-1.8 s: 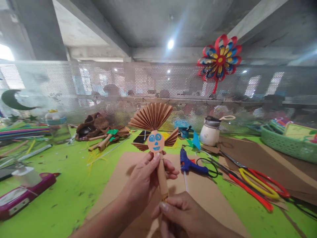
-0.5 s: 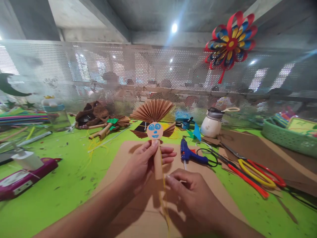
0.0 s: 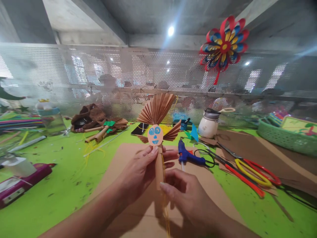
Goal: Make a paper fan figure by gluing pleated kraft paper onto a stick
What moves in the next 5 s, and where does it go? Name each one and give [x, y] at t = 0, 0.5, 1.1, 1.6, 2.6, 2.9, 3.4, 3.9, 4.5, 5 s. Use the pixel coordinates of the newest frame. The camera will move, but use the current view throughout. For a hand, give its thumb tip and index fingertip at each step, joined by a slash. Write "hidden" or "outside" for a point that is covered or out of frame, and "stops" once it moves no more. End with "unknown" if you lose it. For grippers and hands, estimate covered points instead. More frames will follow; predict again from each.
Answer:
pleated paper fan figure with blue face: [156, 136] [164, 145] [165, 147] [160, 142] [158, 136] [151, 132] [150, 130] [154, 137] [156, 141] [153, 141]
left hand: [160, 149]/[170, 151] [166, 154]/[174, 156] [171, 159]/[177, 172] [173, 160]/[175, 166] [160, 152]/[171, 155] [155, 147]/[165, 150] [155, 147]/[163, 150] [163, 152]/[165, 154] [169, 157]/[167, 159] [162, 151]/[161, 152]
right hand: [160, 184]/[159, 187] [163, 177]/[170, 189] [165, 176]/[171, 188] [164, 179]/[162, 179] [169, 179]/[176, 194] [172, 181]/[178, 196] [172, 197]/[176, 208] [155, 189]/[154, 179] [153, 185]/[160, 205] [161, 221]/[170, 234]

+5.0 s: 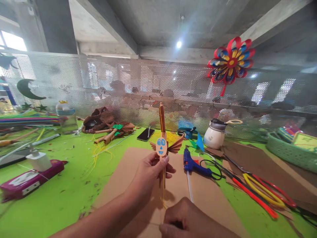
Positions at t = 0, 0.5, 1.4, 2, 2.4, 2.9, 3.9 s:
pleated paper fan figure with blue face: [162, 147] [176, 152] [188, 167] [194, 169] [195, 167] [178, 151] [175, 153]
left hand: [171, 157]/[170, 158] [177, 167]/[169, 166] [183, 183]/[181, 181] [194, 183]/[193, 188] [195, 182]/[194, 186] [180, 164]/[181, 167] [180, 168]/[177, 165]
right hand: [167, 229]/outside [190, 165]/[191, 179] [202, 157]/[193, 161] [204, 159]/[197, 159] [203, 159]/[194, 158] [213, 146]/[200, 155] [173, 184]/[166, 183]

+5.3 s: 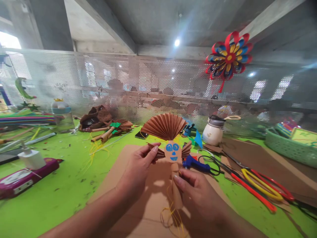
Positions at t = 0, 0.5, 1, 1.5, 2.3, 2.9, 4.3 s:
pleated paper fan figure with blue face: [172, 151] [173, 150] [170, 152] [173, 151] [178, 146] [174, 144] [157, 129]
left hand: [161, 147]/[165, 151] [160, 148]/[161, 145] [164, 158]/[163, 151] [168, 159]/[160, 141] [160, 163]/[167, 156] [178, 165]/[179, 166] [165, 149]/[166, 152]
right hand: [174, 177]/[167, 180] [175, 176]/[167, 173] [174, 178]/[167, 173] [175, 177]/[167, 172] [176, 171]/[169, 171] [169, 174]/[165, 172] [161, 199]/[158, 187]

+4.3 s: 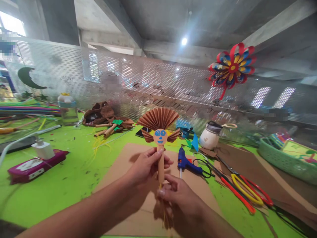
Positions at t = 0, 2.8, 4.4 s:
pleated paper fan figure with blue face: [160, 137] [117, 122] [117, 122]
left hand: [164, 151]/[165, 154] [180, 169]/[175, 177] [160, 149]/[155, 160]
right hand: [157, 194]/[155, 184] [162, 213]/[158, 217] [167, 183]/[168, 193]

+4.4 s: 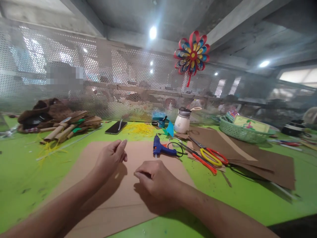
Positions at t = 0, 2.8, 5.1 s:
left hand: [126, 143]/[122, 156] [142, 163]/[137, 168] [140, 165]/[136, 170]
right hand: [137, 175]/[138, 186] [213, 143]/[214, 141] unknown

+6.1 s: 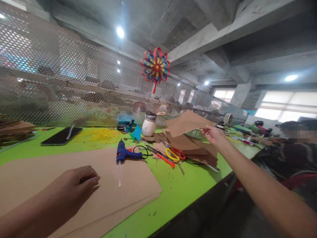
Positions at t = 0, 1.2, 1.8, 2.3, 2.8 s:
cut kraft paper sheet: [189, 124] [196, 147] stops
left hand: [99, 178]/[94, 187] [100, 180]/[93, 191] [100, 179]/[93, 191] stops

